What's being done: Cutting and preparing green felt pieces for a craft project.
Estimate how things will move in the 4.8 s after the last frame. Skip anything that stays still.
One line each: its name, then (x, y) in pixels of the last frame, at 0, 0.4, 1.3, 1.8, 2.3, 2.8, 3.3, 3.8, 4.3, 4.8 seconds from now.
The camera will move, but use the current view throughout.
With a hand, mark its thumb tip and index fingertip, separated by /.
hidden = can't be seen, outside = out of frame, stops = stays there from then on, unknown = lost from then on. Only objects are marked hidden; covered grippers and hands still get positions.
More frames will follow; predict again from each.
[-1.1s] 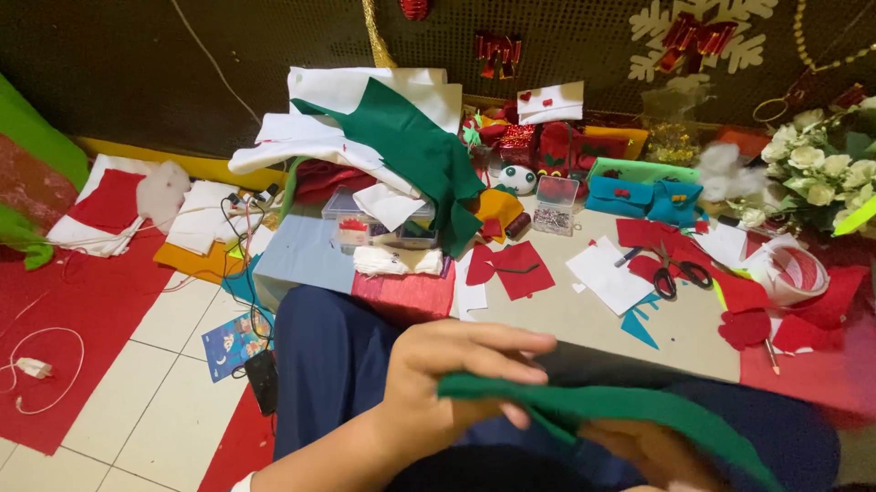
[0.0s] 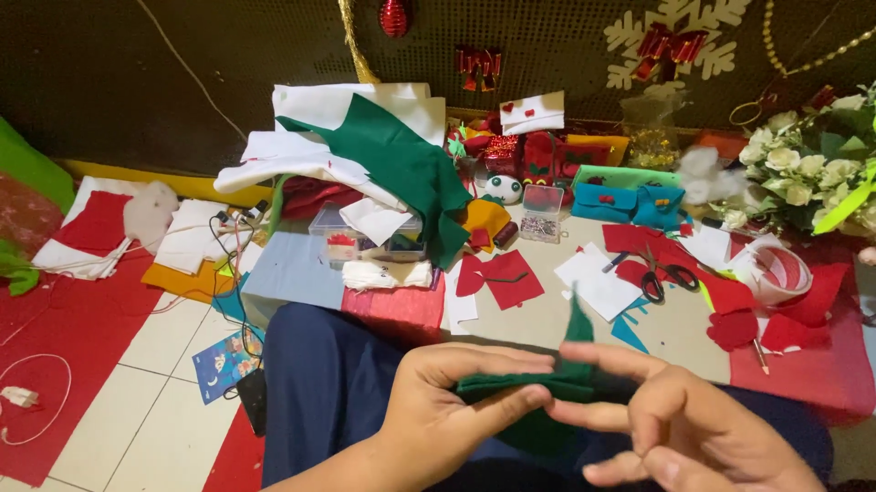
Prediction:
folded dark green felt piece: (541, 396) (544, 418) (565, 437) (601, 480) outside outside outside outside outside outside
sewing needle: hidden hidden (721, 491) outside outside outside outside outside outside outside
left hand: (536, 401)/(542, 373) (534, 394)/(553, 372) (567, 453)/(577, 395) (577, 479)/(581, 454) outside outside outside outside outside outside
right hand: (644, 462)/(645, 454) (709, 449)/(698, 446) outside outside outside outside outside outside outside outside

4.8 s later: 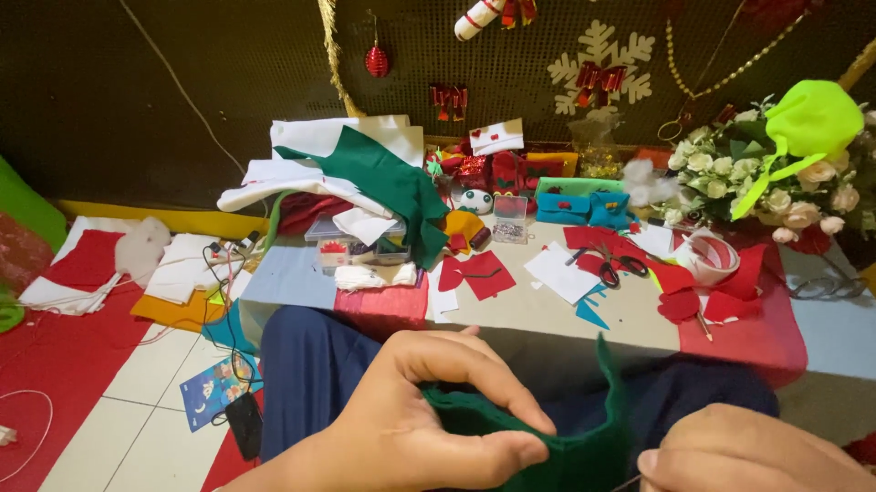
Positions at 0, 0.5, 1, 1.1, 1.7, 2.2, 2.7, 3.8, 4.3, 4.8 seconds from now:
folded dark green felt piece: (554, 451) (552, 454) (550, 454) (552, 456) (527, 444) (520, 435) (518, 428) (482, 330) (476, 318) (533, 406)
sewing needle: (627, 482) (603, 465) (596, 459) (596, 462) (589, 456) (575, 444) (573, 460) hidden hidden hidden
left hand: (523, 456)/(527, 436) (525, 468)/(530, 446) (528, 467)/(529, 450) (528, 470)/(531, 451) (527, 473)/(537, 459) (527, 463)/(533, 454) (534, 448)/(528, 434) (484, 386)/(472, 370) (474, 369)/(462, 357) (497, 405)/(492, 394)
right hand: outside/(652, 468) (637, 471)/(646, 457) (632, 457)/(634, 454) (627, 480)/(633, 458) (609, 479)/(609, 441) (589, 447)/(594, 424) (577, 432)/(581, 407) unknown

